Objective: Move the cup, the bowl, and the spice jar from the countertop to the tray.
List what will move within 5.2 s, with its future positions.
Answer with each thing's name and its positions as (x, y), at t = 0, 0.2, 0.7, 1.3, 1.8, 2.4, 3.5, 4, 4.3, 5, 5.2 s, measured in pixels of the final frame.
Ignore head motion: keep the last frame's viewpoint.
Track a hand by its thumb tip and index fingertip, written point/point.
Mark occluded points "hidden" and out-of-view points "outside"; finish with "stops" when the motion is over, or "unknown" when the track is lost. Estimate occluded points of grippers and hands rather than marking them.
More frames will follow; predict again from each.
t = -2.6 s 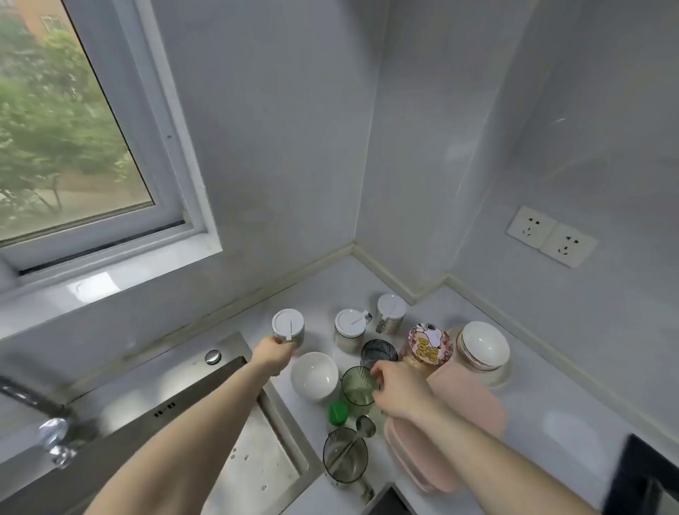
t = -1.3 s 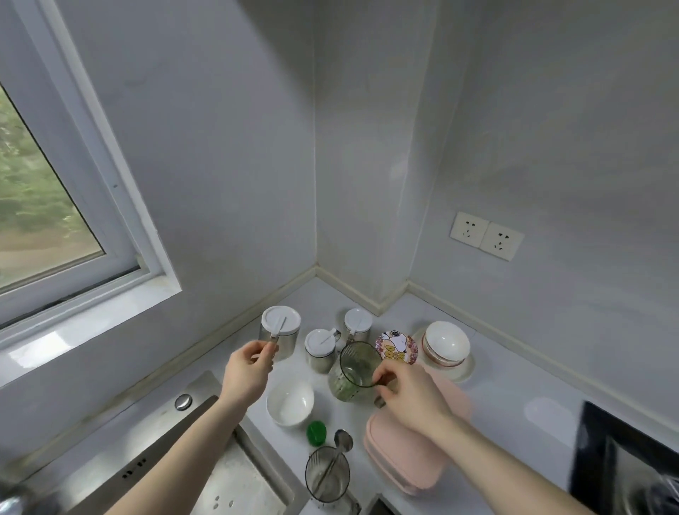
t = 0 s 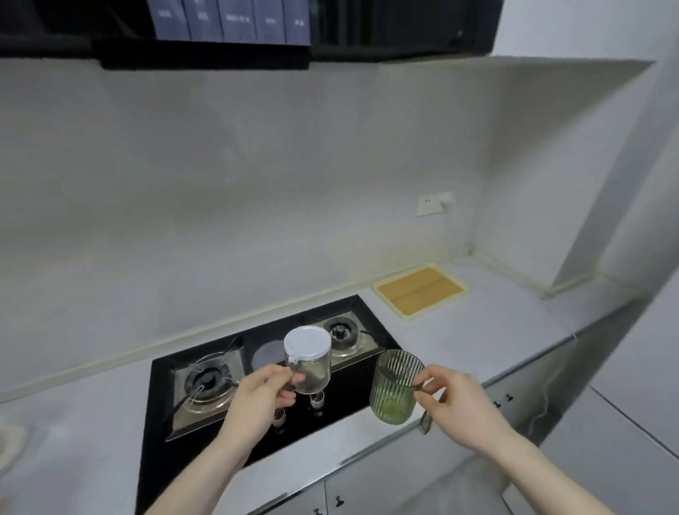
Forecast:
clear spice jar with white lid: (308, 359) (358, 332) (406, 302) (415, 288) (409, 291) (416, 290) (417, 296) stops
green ribbed cup with handle: (396, 387) (437, 363) (474, 322) (472, 297) (438, 283) stops
left hand: (285, 373)/(301, 380) (348, 330)/(358, 344) (404, 285)/(405, 305) (416, 276)/(418, 288) (415, 292)/(422, 296) (423, 294)/(427, 296) (423, 300)/(416, 294) (369, 367)/(364, 356) (307, 502)/(297, 482) outside outside
right hand: (416, 395)/(413, 392) (456, 370)/(454, 367) (488, 332)/(484, 323) (486, 298)/(481, 294) (452, 287)/(444, 282) (447, 295)/(438, 288) (449, 283)/(442, 273) (387, 337)/(371, 325) (330, 417)/(304, 403) outside outside

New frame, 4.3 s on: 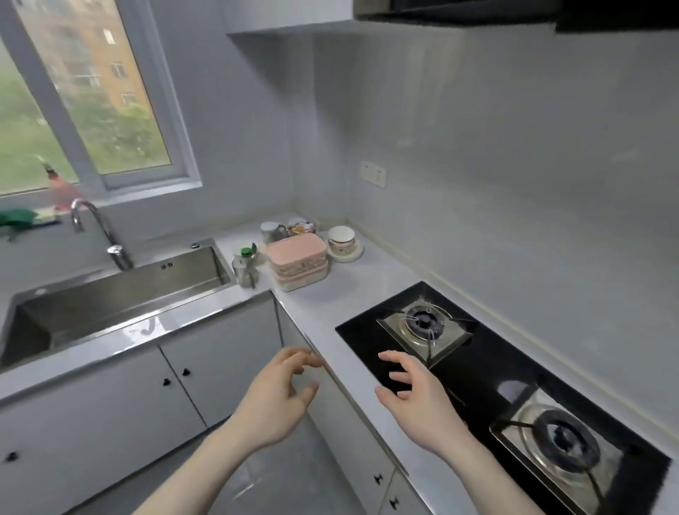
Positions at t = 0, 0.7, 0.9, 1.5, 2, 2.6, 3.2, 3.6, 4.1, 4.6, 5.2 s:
small plain white bowl: hidden (242, 249) (242, 249) (242, 249) (242, 249) (242, 247) (228, 210) (251, 197) (302, 231) (383, 333) (661, 506)
dark gray textured glass: hidden (277, 240) (277, 240) (277, 240) (277, 240) (273, 238) (257, 202) (269, 200) (314, 254) (404, 439) outside
left hand: (316, 385)/(324, 370) (204, 283)/(209, 271) (201, 254)/(205, 245) (204, 228)/(208, 223) (220, 240)/(225, 238) (233, 252)/(232, 249) (221, 219)/(216, 214) (236, 205)/(230, 198) (276, 239)/(273, 229) (342, 339)/(342, 322) (596, 512)/(594, 483)
right hand: (379, 385)/(379, 354) (261, 270)/(261, 252) (256, 248)/(257, 233) (259, 223)/(260, 212) (257, 225)/(265, 219) (266, 241)/(277, 230) (250, 208)/(262, 195) (258, 207)/(276, 189) (296, 262)/(329, 240) (371, 435)/(443, 422) outside

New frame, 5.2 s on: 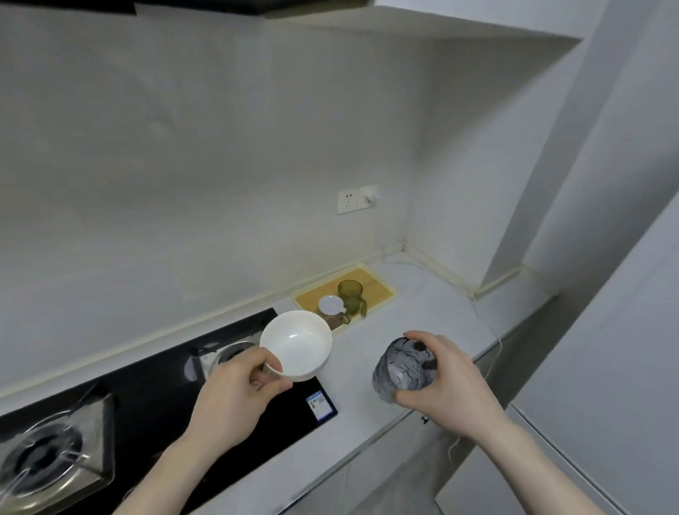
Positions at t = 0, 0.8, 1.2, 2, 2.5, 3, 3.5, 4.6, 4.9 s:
small plain white bowl: (296, 344) (317, 276) (312, 279) (312, 285) (316, 293) (315, 296) (315, 295) (386, 319) (417, 301)
dark gray textured glass: (404, 370) (396, 279) (381, 277) (370, 287) stops
left hand: (291, 387)/(277, 378) (326, 291)/(317, 292) (319, 288)/(312, 291) (320, 289)/(309, 290) (319, 299)/(315, 301) (311, 304)/(308, 296) (310, 304)/(309, 298) (389, 327)/(382, 326) (418, 309)/(412, 306)
right hand: (396, 396)/(401, 335) (393, 283)/(395, 262) (378, 280)/(381, 263) (372, 288)/(371, 276) (388, 291)/(386, 281) (386, 293)/(383, 283) (393, 291)/(388, 280) (421, 318)/(414, 308) (451, 312)/(445, 304)

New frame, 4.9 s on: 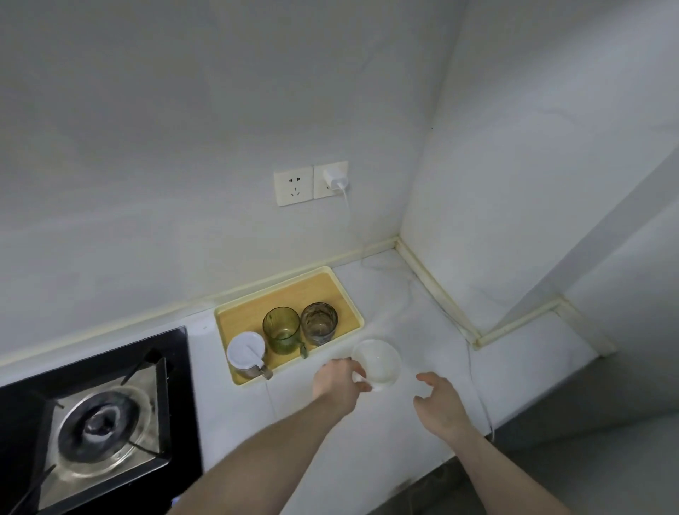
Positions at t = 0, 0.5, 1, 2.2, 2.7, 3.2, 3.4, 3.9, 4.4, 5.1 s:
small plain white bowl: (376, 363) (389, 355) (393, 338) hidden hidden hidden hidden hidden hidden hidden
left hand: (371, 383)/(364, 373) (378, 375)/(374, 363) (313, 379)/(316, 371) unknown
right hand: (421, 397)/(419, 374) (400, 396)/(404, 369) (394, 378)/(393, 364) outside unknown

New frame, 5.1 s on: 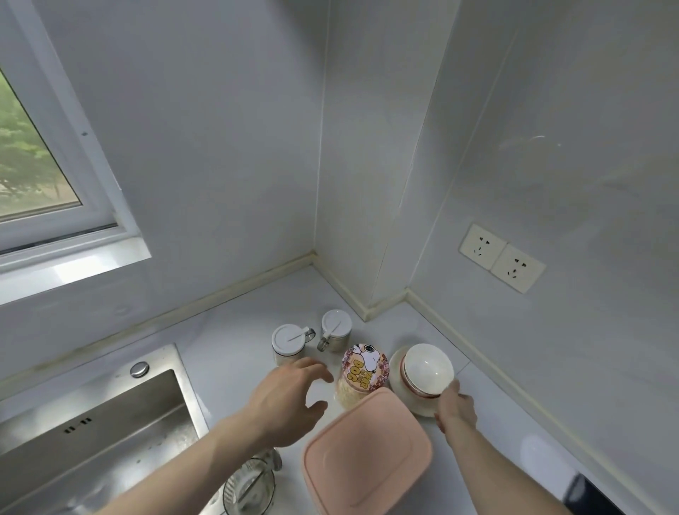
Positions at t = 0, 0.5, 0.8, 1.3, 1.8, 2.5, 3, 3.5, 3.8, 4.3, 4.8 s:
cream plate with stacked bowls: (424, 377) (426, 378) (426, 379) (447, 366) (456, 376) outside hidden hidden hidden hidden hidden
left hand: (327, 398)/(333, 375) (330, 399)/(336, 377) (318, 397)/(322, 376) (333, 386)/(338, 366) (399, 365)/(396, 349) outside outside unknown
right hand: (452, 383)/(450, 402) (419, 420)/(428, 413) (426, 418)/(430, 409) (457, 397)/(459, 398) (497, 427)/(477, 414) outside unknown

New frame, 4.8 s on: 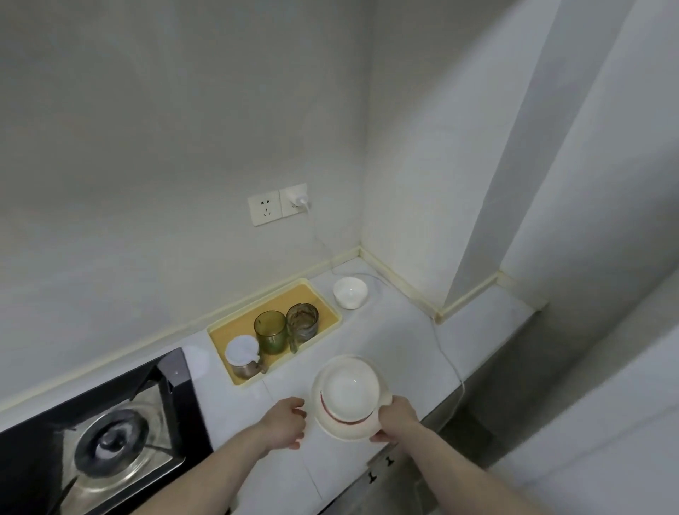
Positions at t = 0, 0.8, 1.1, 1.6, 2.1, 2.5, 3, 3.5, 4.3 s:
cream plate with stacked bowls: (350, 397) (362, 349) (371, 331) (377, 314) (372, 300) (375, 302) hidden hidden hidden
left hand: (300, 422)/(300, 401) (312, 380)/(314, 365) (316, 368)/(319, 355) (310, 364)/(313, 353) (307, 358)/(308, 348) (275, 403)/(274, 387) outside unknown
right hand: (375, 415)/(373, 411) (384, 372)/(381, 369) (387, 359)/(387, 354) (382, 345)/(390, 341) (379, 332)/(381, 324) (337, 380)/(339, 363) outside unknown

